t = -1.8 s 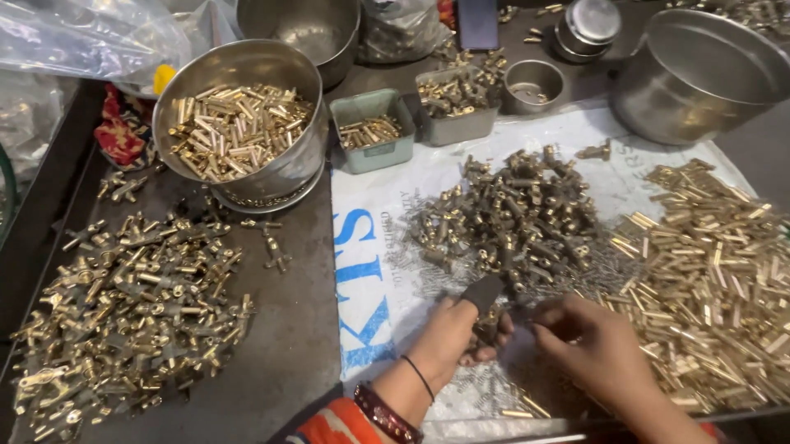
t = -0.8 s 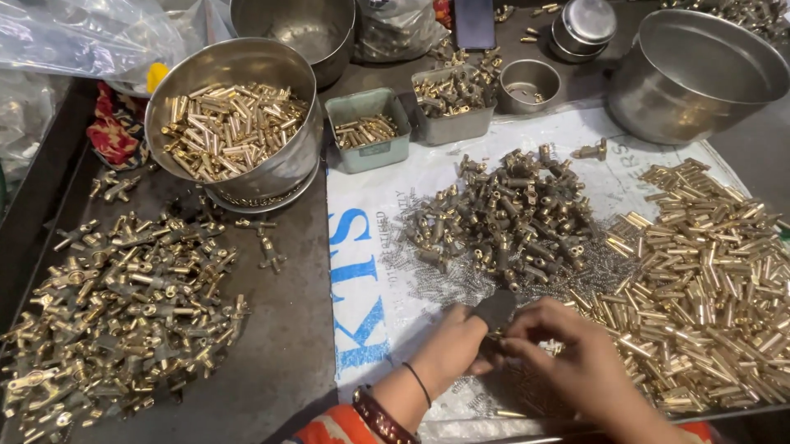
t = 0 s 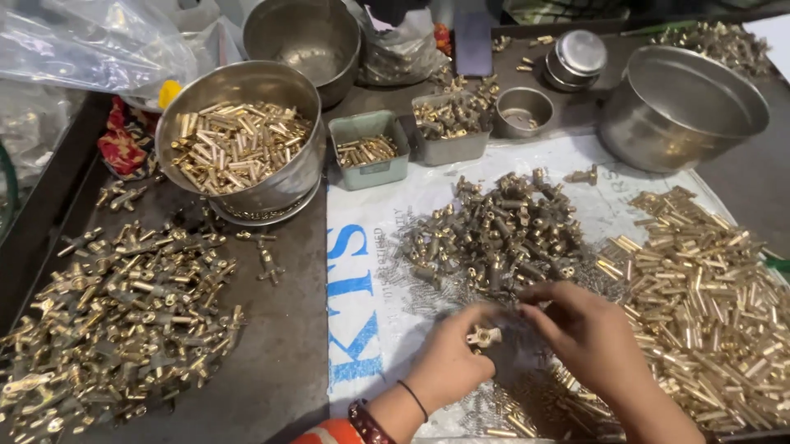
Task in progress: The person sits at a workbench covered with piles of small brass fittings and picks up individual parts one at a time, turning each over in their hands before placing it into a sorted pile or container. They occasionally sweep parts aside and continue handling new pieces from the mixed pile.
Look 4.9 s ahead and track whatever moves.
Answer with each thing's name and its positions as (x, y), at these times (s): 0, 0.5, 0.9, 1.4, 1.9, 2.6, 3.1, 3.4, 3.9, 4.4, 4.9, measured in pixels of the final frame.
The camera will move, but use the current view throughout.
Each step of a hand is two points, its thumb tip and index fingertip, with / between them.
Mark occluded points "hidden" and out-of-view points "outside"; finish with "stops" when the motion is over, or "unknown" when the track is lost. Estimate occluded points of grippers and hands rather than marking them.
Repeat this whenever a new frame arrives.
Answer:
dark brass valve fitting: (484, 337) (490, 323) (500, 329) (510, 345) (482, 314) (506, 338) (515, 352) (513, 352) (516, 345) (473, 311) (508, 335)
left hand: (489, 356)/(494, 306) (495, 340)/(498, 313) (499, 349)/(512, 325) (506, 370)/(515, 338) (494, 337)/(500, 306) (506, 361)/(512, 332) (509, 376)/(530, 352) (510, 379)/(519, 368) (513, 365)/(533, 344) (484, 322)/(497, 305) (507, 354)/(518, 327)
right hand: (529, 319)/(529, 293) (533, 344)/(531, 319) (554, 331)/(554, 316) (536, 351)/(531, 329) (580, 337)/(566, 313) (554, 342)/(542, 330) (537, 341)/(533, 335) (533, 345)/(528, 333) (560, 335)/(555, 318) (567, 379)/(560, 355) (570, 333)/(557, 306)

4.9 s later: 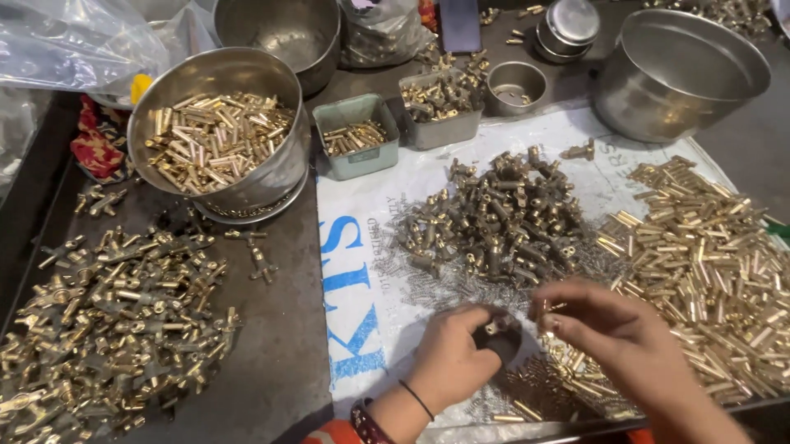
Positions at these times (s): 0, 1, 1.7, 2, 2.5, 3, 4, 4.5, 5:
dark brass valve fitting: (496, 327) (496, 355) (479, 347) (470, 343) (482, 351) (479, 362) (481, 325) (493, 346) (490, 332)
left hand: (497, 347)/(507, 318) (515, 355)/(528, 361) (478, 314)/(494, 338) (473, 301)/(491, 341) (469, 320)/(480, 329) (484, 330)/(489, 339) (496, 336)/(498, 315) (518, 361)/(516, 337) (500, 358)/(508, 330)
right hand: (559, 321)/(545, 294) (523, 336)/(512, 321) (558, 350)/(550, 325) (554, 343)/(553, 320) (508, 355)/(499, 331) (506, 358)/(510, 340) (543, 360)/(541, 336) (527, 348)/(524, 332) (562, 323)/(559, 307)

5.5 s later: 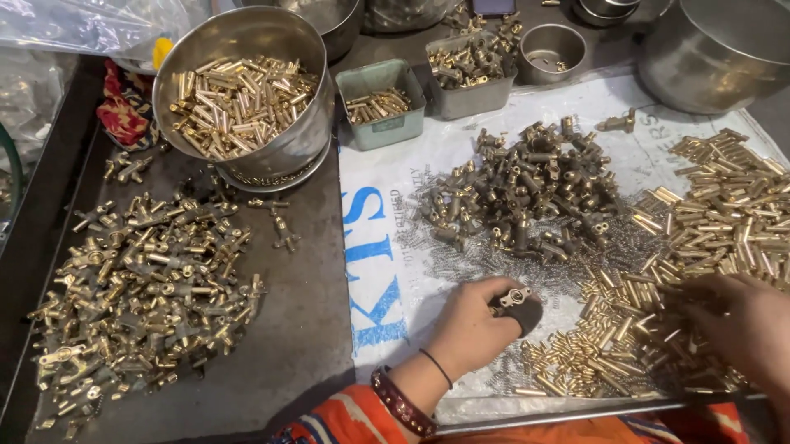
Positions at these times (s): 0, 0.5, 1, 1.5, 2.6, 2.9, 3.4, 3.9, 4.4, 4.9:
dark brass valve fitting: (512, 298) (526, 308) (524, 308) (532, 319) (507, 324) (502, 320) (508, 323) (503, 324) (504, 337) (503, 340)
short brass tube: hidden (581, 299) (572, 293) (602, 291) hidden hidden hidden hidden hidden hidden
left hand: (523, 320)/(528, 292) (545, 330)/(554, 302) (539, 337)/(542, 305) (535, 345)/(543, 317) (517, 302)/(535, 309) (514, 291)/(531, 304) (508, 281)/(528, 302) (508, 276)/(529, 292) (516, 296)/(518, 309) (520, 300)/(531, 321)
right hand: (690, 304)/(689, 284) (597, 304)/(579, 284) (594, 301)/(587, 277) (584, 314)/(573, 285) (561, 343)/(570, 329) (557, 349)/(558, 325) (550, 322)/(551, 306) (534, 319)/(541, 304) (541, 339)/(540, 322) (540, 345)/(538, 327)

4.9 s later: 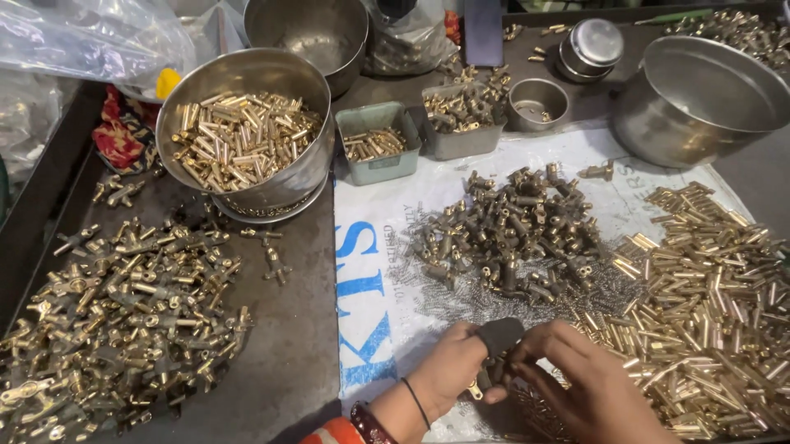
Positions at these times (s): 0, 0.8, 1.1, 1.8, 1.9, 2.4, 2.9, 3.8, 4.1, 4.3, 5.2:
dark brass valve fitting: (489, 374) (499, 383) (497, 384) (495, 368) (491, 356) (478, 342) (495, 349) (489, 333) (483, 334) (480, 335) (485, 357)
left hand: (506, 333)/(516, 355) (517, 339)/(536, 360) (521, 332)/(543, 363) (512, 340)/(524, 355) (507, 324)/(522, 349) (482, 301)/(501, 330) (497, 317)/(512, 335) (480, 309)/(474, 314) (471, 295)/(479, 310) (472, 297)/(486, 311) (486, 330)/(491, 338)
right hand: (525, 380)/(522, 362) (528, 362)/(529, 337) (526, 360)/(530, 331) (612, 328)/(608, 306) (593, 365)/(584, 344) (557, 380)/(547, 360) (565, 386)/(562, 359) (527, 341)/(523, 327) (510, 334)/(509, 320) (507, 330)/(509, 316) (506, 357)/(511, 334)

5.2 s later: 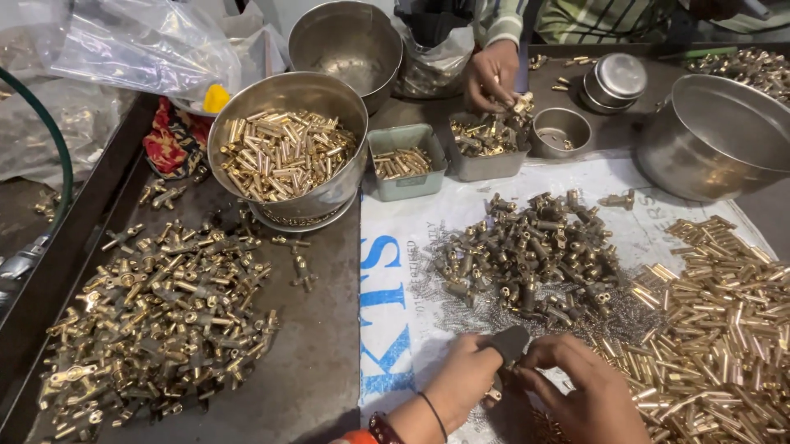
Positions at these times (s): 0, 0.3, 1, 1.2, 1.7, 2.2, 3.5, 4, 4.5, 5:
dark brass valve fitting: (504, 377) (506, 368) (518, 349) (502, 340) (517, 350) (520, 365) (514, 354) (515, 359) (524, 373) (515, 380)
left hand: (506, 350)/(511, 359) (505, 340)/(517, 352) (534, 377)/(533, 332) (526, 359)/(526, 333) (514, 378)/(530, 336) (521, 383)/(534, 348) (531, 374)/(535, 345) (525, 377)/(531, 346) (523, 395)/(538, 373) (529, 364)/(540, 370)
right hand: (526, 378)/(532, 356) (562, 340)/(561, 327) (567, 346)/(565, 323) (568, 367)/(572, 349) (578, 358)/(570, 339) (556, 376)/(549, 360) (616, 281)/(605, 274) (556, 345)/(541, 338) (556, 355)/(542, 351) (568, 369)/(559, 350)

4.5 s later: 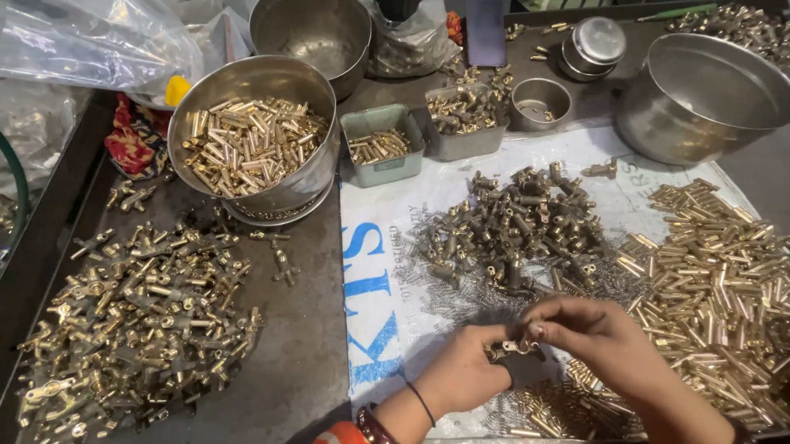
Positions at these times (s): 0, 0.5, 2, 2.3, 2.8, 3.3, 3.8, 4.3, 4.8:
dark brass valve fitting: (510, 349) (501, 357) (445, 327) hidden hidden hidden hidden hidden hidden
dark brass valve fitting: hidden hidden hidden (574, 290) (537, 307) (493, 337) (517, 360) (507, 337) (509, 337)
left hand: (510, 371)/(524, 348) (514, 340)/(526, 346) (434, 311)/(448, 316) (203, 285)/(183, 254) (526, 330)/(533, 297) (506, 358)/(495, 307) (520, 379)/(518, 358) (515, 357)/(523, 332) (506, 358)/(513, 326)
right hand: (541, 330)/(527, 326) (553, 342)/(544, 324) (537, 325)/(541, 317) (591, 305)/(596, 295) (568, 309)/(562, 288) (568, 373)/(567, 350) (538, 367)/(533, 351) (556, 280)/(565, 267) (555, 313)/(545, 300)

